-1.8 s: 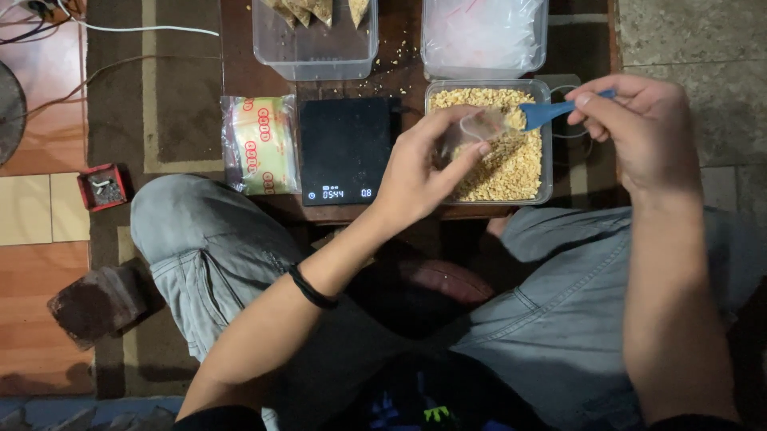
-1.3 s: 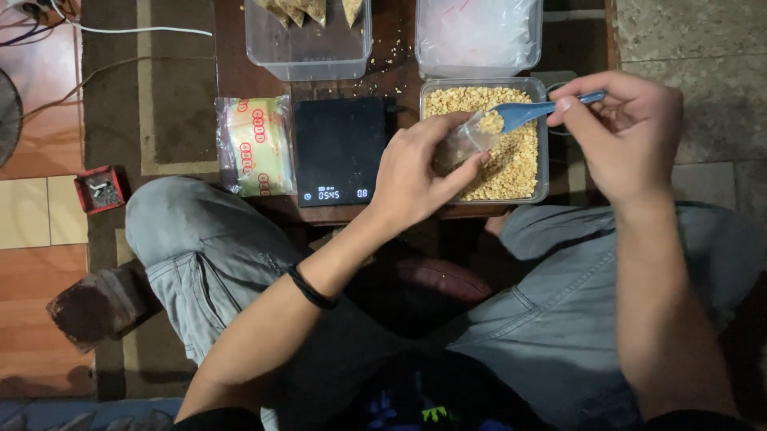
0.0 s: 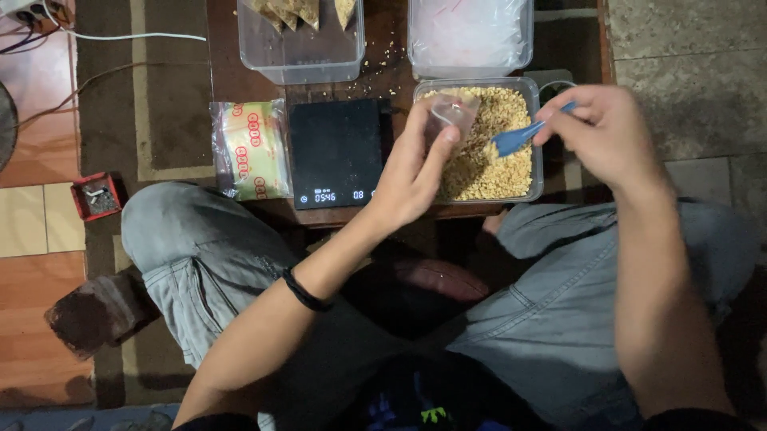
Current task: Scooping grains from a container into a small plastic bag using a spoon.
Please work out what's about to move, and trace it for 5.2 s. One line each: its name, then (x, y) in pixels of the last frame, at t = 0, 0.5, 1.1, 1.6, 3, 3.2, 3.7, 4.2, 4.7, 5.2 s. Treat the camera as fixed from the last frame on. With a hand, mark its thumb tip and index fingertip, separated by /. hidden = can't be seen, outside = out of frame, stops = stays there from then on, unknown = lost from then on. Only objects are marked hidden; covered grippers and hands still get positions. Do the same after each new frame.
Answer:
blue plastic spoon: (523, 134) (532, 112) (516, 154) (498, 156) (522, 112) (566, 96) (525, 147) (557, 106) (526, 112) (537, 145)
small clear zip bag: (449, 120) (472, 137) (448, 118) (449, 120) (463, 140) (467, 133) (467, 134) (465, 141) (467, 142) (464, 134)
left hand: (452, 135)/(454, 101) (478, 157)/(468, 118) (454, 132)/(450, 101) (462, 130)/(458, 100) (478, 154)/(470, 104) (474, 153)/(466, 106) (473, 155)/(466, 101) (472, 164)/(461, 88) (475, 164)/(464, 91) (475, 154)/(462, 89)
right hand: (550, 121)/(538, 114) (557, 103)/(558, 94) (531, 134)/(525, 140) (511, 144)/(498, 146) (545, 106)/(544, 97) (596, 79)/(594, 78) (541, 134)/(532, 136) (582, 91)/(574, 89) (556, 100)/(550, 93) (566, 127)/(552, 126)

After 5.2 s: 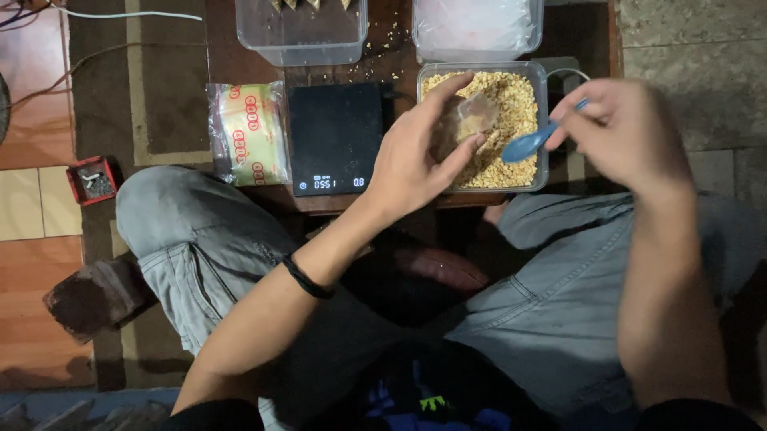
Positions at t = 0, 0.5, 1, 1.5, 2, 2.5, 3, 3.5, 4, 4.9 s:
blue plastic spoon: (542, 135) (513, 146) (565, 92) (563, 84) (493, 158) (526, 122) (549, 93) (561, 106) (499, 142) (542, 95)
small clear zip bag: (467, 122) (459, 114) (468, 129) (470, 121) (457, 105) (459, 111) (472, 130) (464, 115) (461, 113) (472, 131)
left hand: (478, 143)/(466, 75) (474, 130)/(463, 78) (481, 149)/(473, 96) (481, 145)/(469, 87) (466, 124)/(450, 62) (467, 128)/(449, 67) (481, 146)/(468, 80) (472, 132)/(461, 75) (470, 131)/(458, 69) (478, 149)/(469, 74)
right hand: (571, 116)/(557, 115) (526, 132)/(517, 131) (601, 75)/(589, 75) (594, 64)/(596, 64) (506, 147)/(496, 145) (552, 102)/(538, 102) (575, 79)/(571, 76) (585, 85)/(579, 87) (513, 130)/(503, 129) (570, 80)/(563, 78)

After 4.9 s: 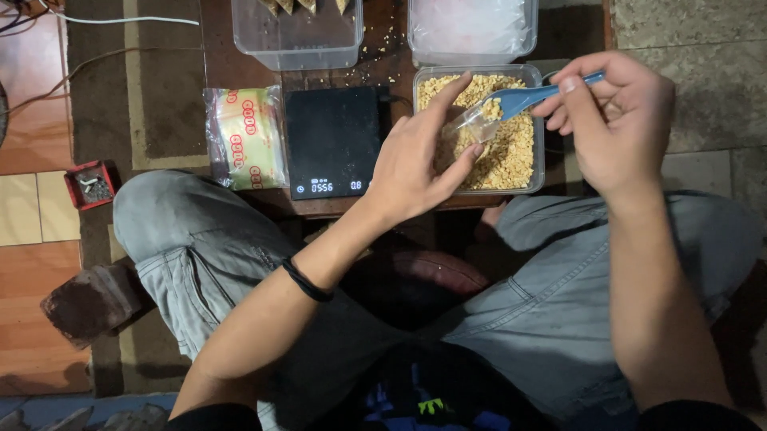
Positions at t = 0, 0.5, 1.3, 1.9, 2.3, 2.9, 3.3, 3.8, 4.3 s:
blue plastic spoon: (537, 95) (557, 84) (492, 155) stops
small clear zip bag: (469, 131) (464, 122) (460, 122) (489, 113) (495, 108) (484, 99) (484, 104) (489, 110) (458, 114)
left hand: (475, 149)/(465, 74) (469, 136)/(460, 71) (485, 143)/(437, 57) (484, 150)/(471, 109) (493, 164)/(475, 101) (479, 136)/(462, 131) (475, 137)/(464, 124) (482, 143)/(468, 112) (487, 139)/(449, 84)
right hand: (566, 80)/(560, 77) (591, 66)/(584, 62) (471, 159)/(475, 128) (492, 141)/(498, 103) (501, 135)/(509, 97) (476, 143)/(483, 104) (497, 137)/(499, 97) (500, 121)/(497, 101) (463, 132)/(471, 115)

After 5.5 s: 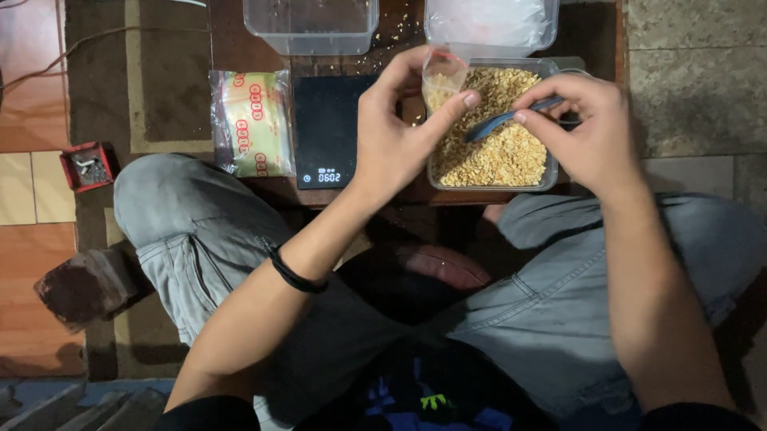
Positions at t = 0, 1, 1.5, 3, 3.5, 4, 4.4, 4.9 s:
blue plastic spoon: (508, 117) (462, 154) (472, 164) (529, 116) (550, 118) (541, 119) (568, 89) (545, 92)
small clear zip bag: (442, 83) (439, 82) (441, 82) (444, 90) (462, 104) (467, 109) (480, 118) (483, 120)
left hand: (474, 104)/(446, 51) (471, 103)/(447, 54) (469, 100)/(447, 53) (473, 108)/(452, 62) (485, 128)/(469, 81) (489, 131)/(472, 86) (502, 145)/(480, 97) (504, 144)/(483, 94)
right hand: (520, 121)/(518, 106) (475, 145)/(470, 137) (489, 157)/(480, 134) (544, 102)/(554, 84) (564, 123)/(565, 90) (547, 122)/(547, 92) (585, 89)/(597, 57) (560, 100)/(570, 83)

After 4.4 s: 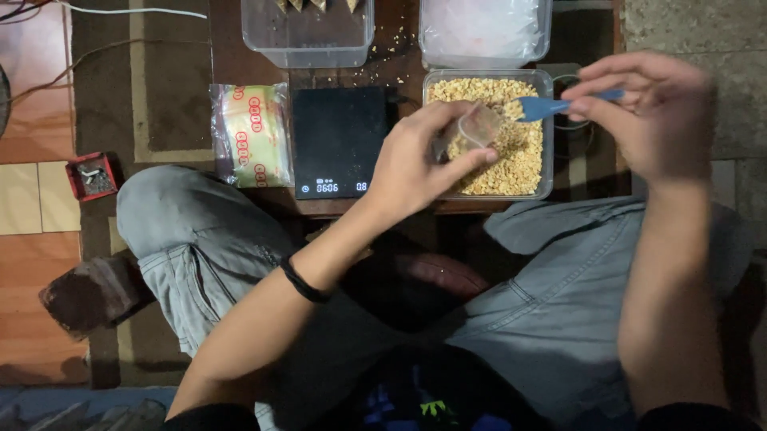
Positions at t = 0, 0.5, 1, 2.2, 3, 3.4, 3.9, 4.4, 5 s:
blue plastic spoon: (556, 107) (536, 112) (528, 152) (540, 113) (512, 158) (554, 125) (528, 118) (529, 136) (566, 105)
left hand: (495, 158)/(473, 111) (497, 157)/(476, 109) (491, 148)/(470, 109) (498, 162)/(475, 114) (485, 144)/(468, 102) (487, 151)/(471, 109) (495, 158)/(473, 112) (485, 140)/(470, 103) (491, 153)/(477, 112)
right hand: (576, 102)/(587, 71) (552, 113)/(561, 97) (535, 154)/(530, 126) (547, 107)/(574, 87) (516, 163)/(511, 138) (571, 123)/(575, 96) (535, 112)/(555, 98) (540, 129)/(537, 108) (581, 104)/(597, 77)

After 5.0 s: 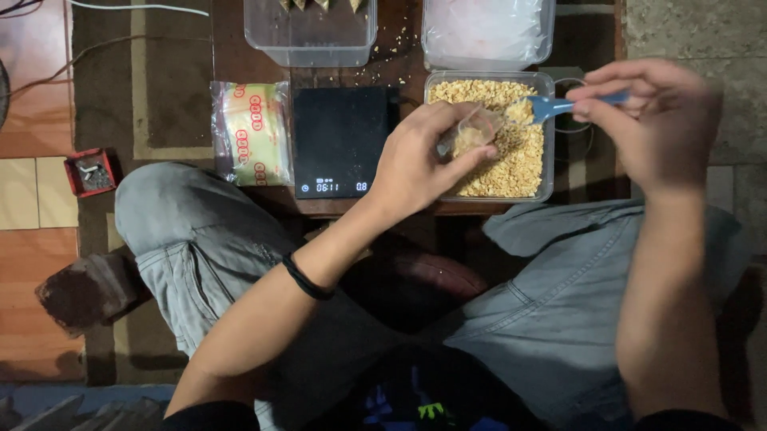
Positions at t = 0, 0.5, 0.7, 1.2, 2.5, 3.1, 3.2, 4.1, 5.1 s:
blue plastic spoon: (566, 105) (521, 119) (562, 98) (516, 123) (512, 125) (535, 109) (519, 113) (525, 139) (521, 134)
left hand: (491, 153)/(476, 112) (492, 156)/(472, 110) (487, 152)/(469, 113) (482, 141)/(469, 106) (483, 145)/(470, 108) (485, 152)/(468, 113) (486, 151)/(467, 111) (483, 141)/(474, 104) (479, 141)/(472, 109)
right hand: (580, 104)/(597, 77) (525, 122)/(536, 107) (572, 88)/(598, 77) (524, 129)/(526, 98) (514, 128)/(518, 102) (548, 116)/(570, 87) (530, 118)/(538, 103) (539, 137)/(537, 106) (529, 132)/(527, 110)

